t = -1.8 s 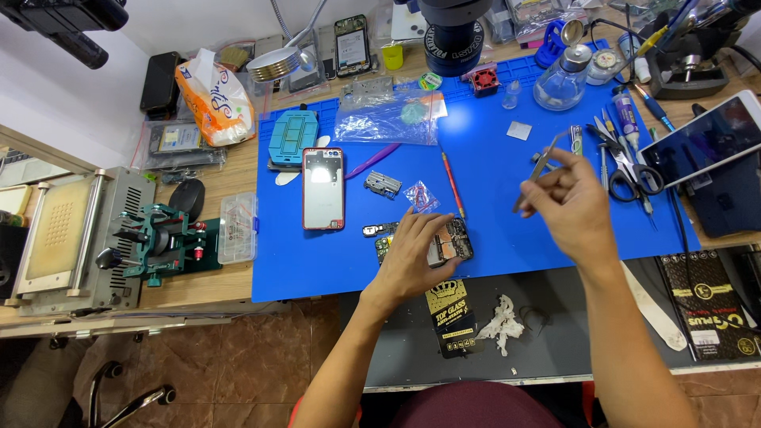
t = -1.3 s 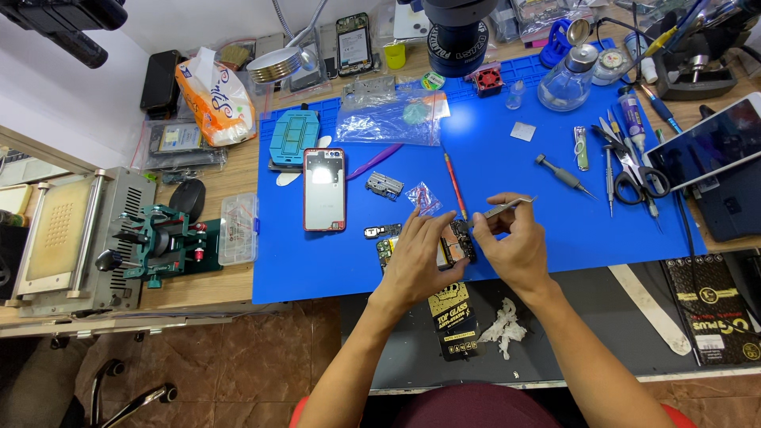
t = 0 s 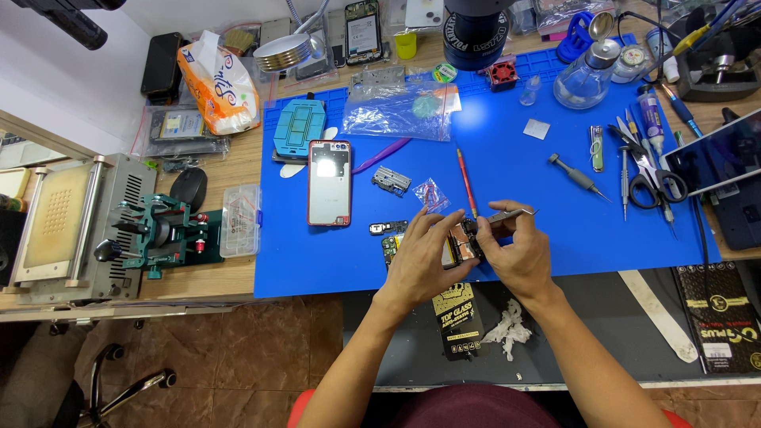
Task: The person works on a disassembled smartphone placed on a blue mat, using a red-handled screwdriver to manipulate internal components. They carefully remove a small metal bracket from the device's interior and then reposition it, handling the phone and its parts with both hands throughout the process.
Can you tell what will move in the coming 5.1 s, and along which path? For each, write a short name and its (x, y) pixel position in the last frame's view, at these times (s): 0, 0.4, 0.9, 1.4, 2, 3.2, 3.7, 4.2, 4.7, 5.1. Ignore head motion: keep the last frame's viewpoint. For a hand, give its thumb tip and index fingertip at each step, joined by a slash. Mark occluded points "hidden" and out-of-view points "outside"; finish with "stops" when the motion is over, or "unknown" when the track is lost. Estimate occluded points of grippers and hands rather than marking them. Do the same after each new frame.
disassembled smartphone with exposed battery: (433, 245) (432, 244) (433, 246) (433, 246) (437, 249) (409, 168) (410, 171) (409, 169) (410, 169) (420, 175)
curved metal tweezers: (502, 216) (504, 215) (503, 218) (507, 217) (536, 213) (552, 192) stops
left hand: (470, 261)/(462, 209) (470, 261)/(461, 208) (472, 266)/(462, 206) (469, 260)/(463, 206) (449, 273)/(446, 213) (385, 139)/(390, 125) (384, 143)/(391, 129) (381, 143)/(388, 127) (383, 142)/(388, 127) (396, 145)/(401, 130)
right hand: (482, 218)/(494, 203) (484, 219)/(496, 203) (482, 221)/(494, 206) (484, 218)/(498, 204) (516, 203)/(506, 211) (430, 126)/(421, 120) (429, 142)/(427, 127) (430, 143)/(418, 129) (433, 142)/(423, 123) (433, 138)/(437, 133)

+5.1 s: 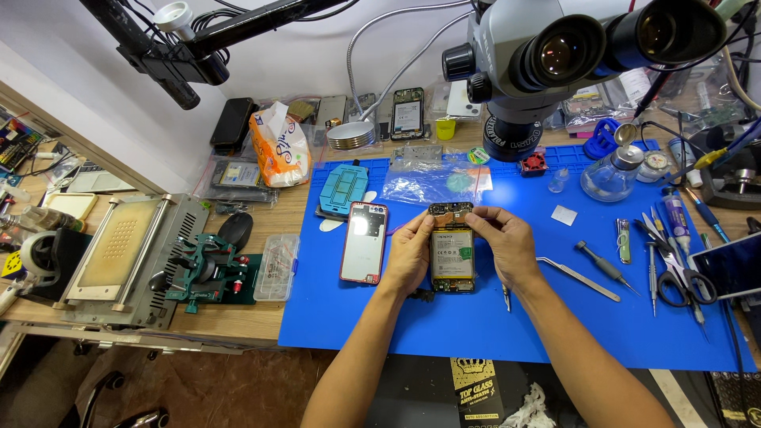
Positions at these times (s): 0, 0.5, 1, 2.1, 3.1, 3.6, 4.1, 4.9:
left hand: (432, 217)/(438, 204) (434, 218)/(440, 206) (433, 217)/(438, 208) (421, 229)/(433, 209) (429, 226)/(440, 209) (427, 224)/(436, 208) (425, 228)/(434, 207) (430, 240)/(439, 208)
right hand: (468, 215)/(471, 210) (467, 217)/(473, 217) (467, 213)/(473, 205) (457, 214)/(466, 222) (459, 215)/(459, 211) (461, 217)/(466, 207) (463, 231)/(465, 219) (458, 217)/(470, 225)

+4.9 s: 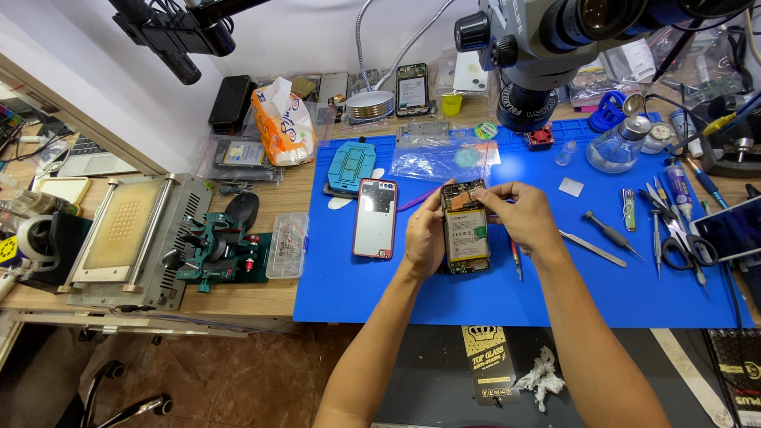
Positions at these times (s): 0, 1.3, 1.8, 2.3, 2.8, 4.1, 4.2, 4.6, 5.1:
disassembled smartphone with exposed battery: (465, 228) (461, 230) (459, 232) (459, 236) (460, 235) (469, 257) (470, 256) (474, 258) (473, 261)
left hand: (444, 213)/(452, 181) (448, 200)/(451, 183) (450, 202)/(447, 186) (455, 203)/(452, 189) (454, 202)/(452, 189) (452, 228)/(454, 213) (453, 231)/(456, 214) (456, 236)/(464, 215) (462, 245)/(462, 212)
right hand: (474, 187)/(485, 196) (471, 196)/(493, 202) (489, 178)/(475, 192) (470, 195)/(474, 195) (477, 198)/(475, 197) (475, 247)/(483, 214) (471, 246)/(484, 214) (473, 237)/(490, 219) (473, 236)/(489, 221)

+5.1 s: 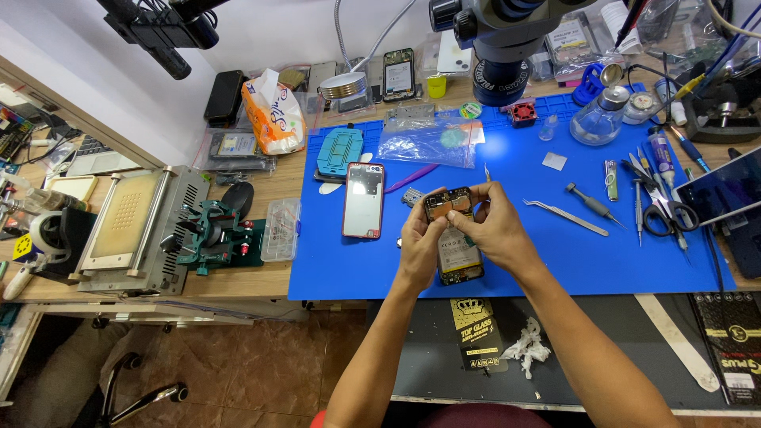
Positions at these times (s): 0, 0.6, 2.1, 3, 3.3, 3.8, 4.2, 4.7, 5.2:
disassembled smartphone with exposed battery: (454, 235) (439, 234) (453, 255) (452, 255) (444, 230) stops
left hand: (442, 220)/(442, 189) (426, 209)/(421, 192) (460, 231)/(453, 223) (459, 229)/(456, 220) (440, 200)/(430, 189) (418, 200)/(420, 188) (416, 201)/(419, 189) (414, 204)/(416, 191) (426, 198)/(425, 189)
right hand: (452, 210)/(469, 196) (456, 225)/(453, 214) (449, 222)/(443, 211) (447, 229)/(438, 197) (450, 235)/(451, 215) (451, 231)/(453, 220) (451, 233)/(451, 223) stops

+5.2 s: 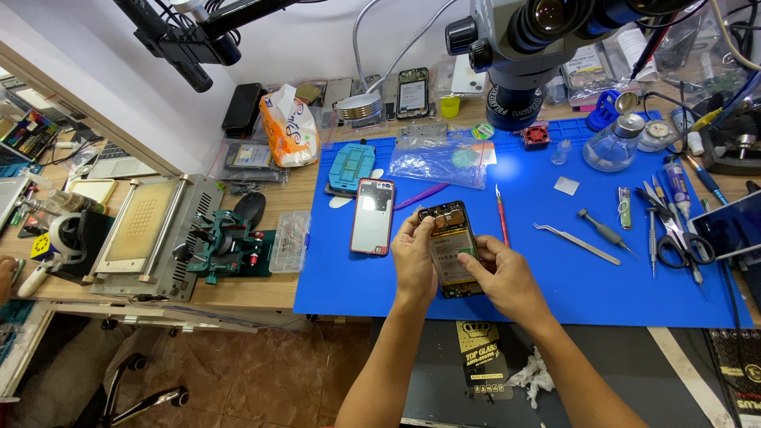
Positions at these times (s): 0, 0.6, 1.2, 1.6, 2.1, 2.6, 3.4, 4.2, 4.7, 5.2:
disassembled smartphone with exposed battery: (452, 250) (455, 249) (453, 251) (456, 251) (460, 252) (458, 255) (453, 258) (456, 261) (470, 240) (445, 227)
left hand: (435, 218)/(435, 209) (436, 218)/(436, 213) (435, 218)/(432, 213) (437, 220)/(435, 213) (451, 224)/(445, 200) (453, 233)/(447, 203) (450, 239)/(444, 207) (446, 231)/(447, 216) (462, 212)/(466, 200) (439, 196)/(444, 187)
right hand: (458, 254)/(457, 245) (461, 251)/(461, 243) (459, 254)/(458, 245) (462, 255)/(459, 242) (466, 254)/(462, 242) (467, 234)/(453, 218) (464, 238)/(443, 228) (462, 243)/(449, 227) (460, 195)/(464, 193) (436, 187)/(438, 184)

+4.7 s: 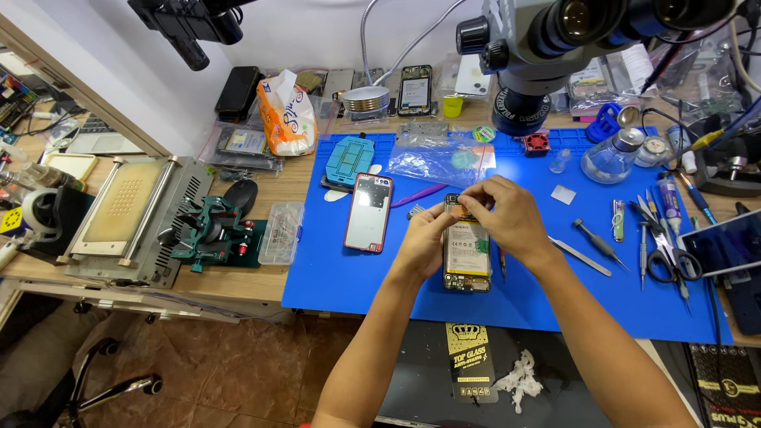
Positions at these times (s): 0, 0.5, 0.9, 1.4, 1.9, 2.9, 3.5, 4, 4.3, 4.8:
disassembled smartphone with exposed battery: (467, 244) (443, 229) (432, 224) (431, 227) (430, 228) (436, 231) (435, 231) (433, 232) (440, 245) (446, 257)
left hand: (460, 216)/(465, 203) (438, 198)/(443, 188) (426, 198)/(430, 190) (427, 200)/(431, 189) (426, 200)/(431, 190) (431, 206)/(435, 190) (430, 206)/(434, 189) (421, 200)/(425, 198) (428, 212)/(430, 210) (442, 226)/(439, 218)
right hand: (461, 198)/(465, 197) (437, 188)/(438, 185) (424, 193)/(422, 190) (425, 201)/(420, 197) (429, 202)/(420, 198) (439, 206)/(428, 201) (434, 203)/(426, 200) (475, 228)/(480, 210) (469, 234)/(458, 229) (463, 235)/(463, 234)

